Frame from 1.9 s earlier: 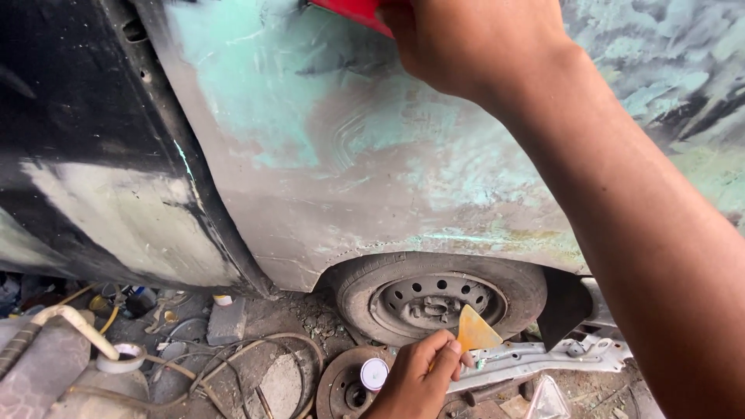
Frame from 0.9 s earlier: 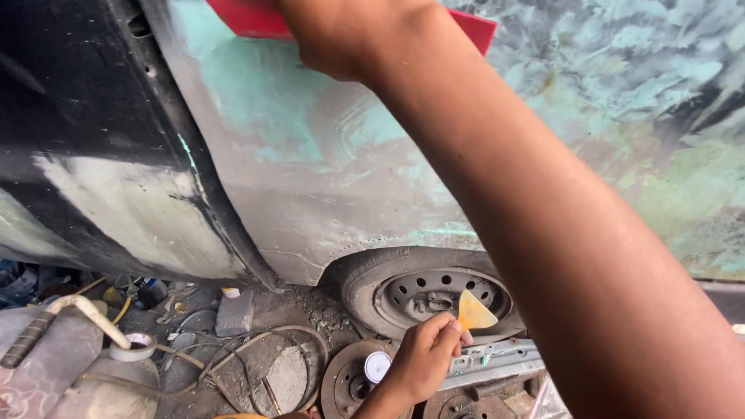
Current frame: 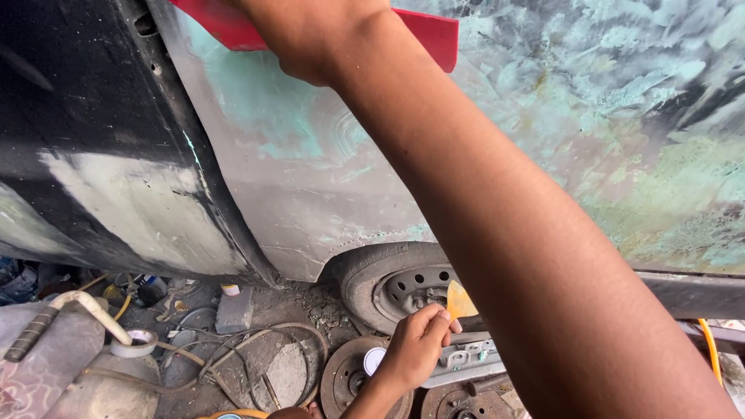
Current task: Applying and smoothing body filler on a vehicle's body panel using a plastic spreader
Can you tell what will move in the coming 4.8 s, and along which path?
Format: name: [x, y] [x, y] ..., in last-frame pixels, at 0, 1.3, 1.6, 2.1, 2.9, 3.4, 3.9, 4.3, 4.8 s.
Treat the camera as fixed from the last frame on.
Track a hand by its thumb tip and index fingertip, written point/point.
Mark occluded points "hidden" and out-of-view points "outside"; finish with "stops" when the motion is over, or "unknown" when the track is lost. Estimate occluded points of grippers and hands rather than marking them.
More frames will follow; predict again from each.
large red plastic spreader: [320, 23] [512, 323] [486, 335] [469, 352] [498, 353] [530, 345] [469, 322] [476, 347] [485, 344]
small yellow putty scraper: [459, 304] [455, 324] [443, 308] [432, 305] [430, 298] [437, 302] [415, 285] [427, 291] [436, 298]
left hand: [445, 313]/[455, 335] [442, 334]/[449, 360] [436, 321]/[441, 350] [425, 316]/[429, 346] [422, 312]/[421, 334] [428, 316]/[420, 320] [410, 309]/[418, 321] [434, 340]/[429, 315] [437, 334]/[438, 334]
right hand: [264, 122]/[273, 128] [522, 302]/[529, 288] [489, 316]/[496, 296] [468, 336]/[475, 314] [494, 335]/[505, 330] [520, 317]/[527, 308] [485, 338]/[475, 320] [450, 364]/[417, 340] [469, 355]/[434, 323]

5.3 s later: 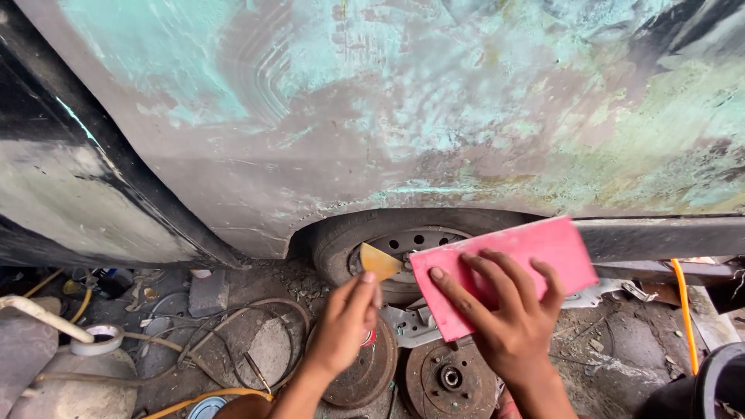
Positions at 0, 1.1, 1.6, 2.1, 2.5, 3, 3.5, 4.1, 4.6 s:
large red plastic spreader: [503, 275] [520, 271] [459, 295] [510, 261] [496, 273] [491, 284] [458, 298] [489, 280] [384, 350]
small yellow putty scraper: [377, 264] [395, 319] [346, 259] [400, 303] [400, 305] [401, 305] [383, 278] [396, 292] [353, 261]
left hand: [370, 282]/[379, 310] [383, 322]/[371, 357] [339, 276]/[344, 308] [390, 307]/[381, 344] [391, 306]/[380, 345] [394, 309]/[382, 348] [373, 287]/[371, 325] [384, 295]/[377, 333] [343, 271]/[348, 307]
right hand: [464, 291]/[441, 269] [433, 331]/[428, 327] [412, 362]/[394, 353] [448, 325]/[445, 321] [443, 338]/[446, 344] [438, 348]/[452, 364] [416, 365]/[426, 374] [434, 346]/[440, 350] outside

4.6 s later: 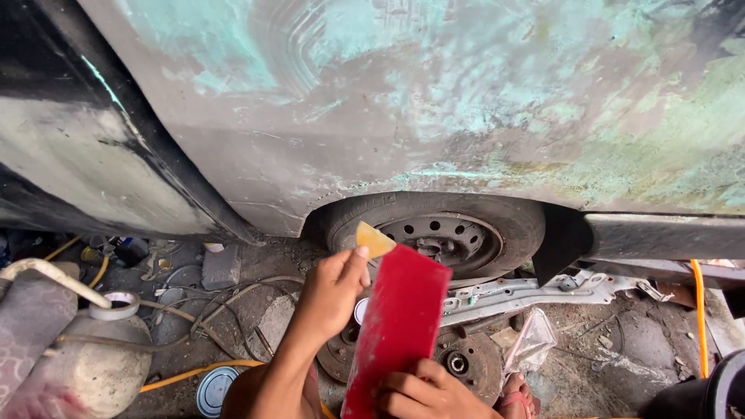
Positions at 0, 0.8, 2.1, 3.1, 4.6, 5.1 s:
large red plastic spreader: [398, 332] [472, 317] [464, 272] [509, 266] [468, 249] [431, 286]
small yellow putty scraper: [371, 242] [441, 271] [405, 251] [432, 276] [421, 260] [420, 257]
left hand: [361, 251]/[364, 288] [427, 277]/[419, 297] [391, 261]/[406, 279] [424, 289]/[420, 278] [409, 280]/[414, 295] [420, 287]/[423, 293]
right hand: [386, 398]/[381, 405] [492, 255]/[485, 249] [470, 278]/[474, 263] [503, 263]/[525, 253] [491, 286]/[478, 254] [470, 312]/[447, 282]

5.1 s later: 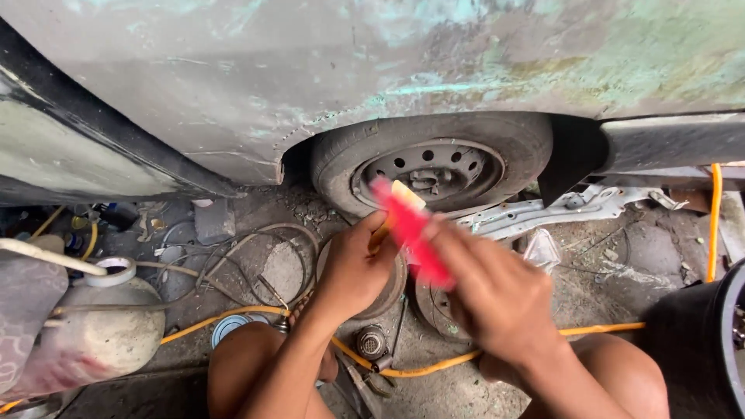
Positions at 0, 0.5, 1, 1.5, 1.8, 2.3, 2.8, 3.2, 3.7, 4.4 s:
large red plastic spreader: [413, 233] [503, 200] [575, 181] [570, 185] [561, 188] [533, 195] [564, 180] [571, 168] [560, 172] [529, 186]
small yellow putty scraper: [403, 198] [396, 221] [400, 220] [396, 215] [414, 223] [417, 213] [437, 245] [418, 228] [429, 244] [431, 240]
left hand: [404, 232]/[409, 237] [408, 229]/[389, 265] [409, 241]/[406, 259] [417, 236]/[404, 264] [420, 251]/[417, 254] [414, 247]/[424, 242] [421, 261]/[436, 276] [402, 245]/[419, 266] [412, 248]/[424, 276] [411, 248]/[427, 275]
right hand: [460, 257]/[431, 227] [497, 199]/[511, 177] [582, 167]/[600, 149] [573, 170]/[590, 154] [563, 172]/[579, 156] [538, 177]/[557, 167] [600, 157]/[613, 148] [598, 159]/[611, 145] [585, 163]/[596, 149] [537, 171]/[545, 178]

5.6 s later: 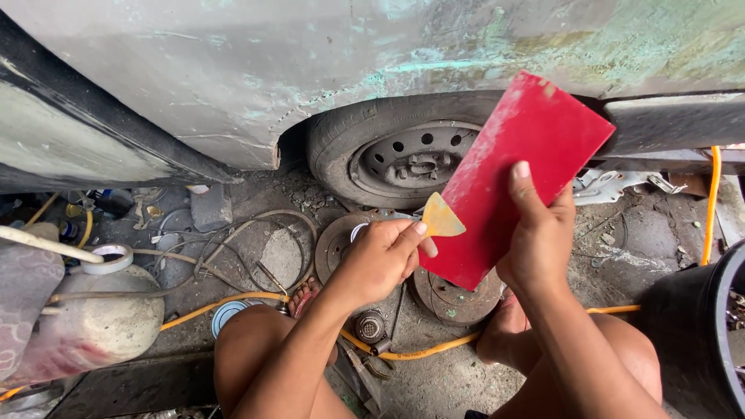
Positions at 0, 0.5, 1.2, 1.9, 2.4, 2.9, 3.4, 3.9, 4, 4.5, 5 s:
large red plastic spreader: [509, 180] [493, 192] [485, 196] [475, 199] [467, 207] [450, 220] [455, 236] [494, 233] [514, 225] outside outside
small yellow putty scraper: [439, 219] [435, 223] [437, 209] [431, 204] [425, 202] [396, 177] [427, 203] [424, 206] [410, 206] [368, 176] [366, 177]
left hand: [420, 226]/[433, 255] [415, 232]/[429, 261] [419, 220]/[443, 242] [412, 215]/[434, 237] [407, 211]/[427, 233] [377, 190]/[406, 212] [403, 212]/[409, 220] [399, 216]/[402, 220] [392, 214]/[391, 219] [348, 192]/[349, 209] [346, 189]/[345, 209]
right hand: [522, 155]/[530, 160] [494, 182]/[504, 182] [483, 193]/[491, 191] [470, 204]/[476, 199] [463, 209]/[468, 204] [441, 216]/[444, 214] [445, 188]/[448, 185] [476, 186]/[468, 193] [507, 174]/[494, 181] [647, 66]/outside outside

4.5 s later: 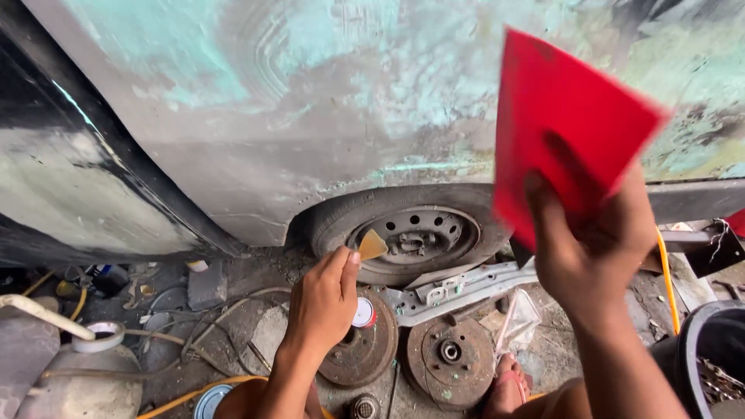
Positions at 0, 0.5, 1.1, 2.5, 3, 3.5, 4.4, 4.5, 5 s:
large red plastic spreader: [565, 140] [433, 29] [435, 122] [405, 172] [418, 62] [409, 183] [420, 193] [433, 204] [430, 275]
small yellow putty scraper: [370, 247] [368, 248] [363, 249] [384, 254] [380, 253] [361, 257] [369, 249] [363, 246] [404, 261]
left hand: [355, 259]/[354, 274] [353, 257]/[350, 274] [357, 261]/[350, 275] [375, 270]/[370, 275] [370, 268]/[367, 272] [353, 272]/[345, 280] [363, 265]/[350, 280] [359, 262]/[351, 279] [389, 275]/[387, 259]
right hand: [538, 174]/[569, 143] [412, 37]/[391, 10] [484, 149]/[456, 118] [423, 188]/[362, 156] [433, 69]/[417, 37] [415, 199]/[373, 163] [448, 213]/[420, 181] [444, 222]/[431, 198] [429, 246]/[424, 246]

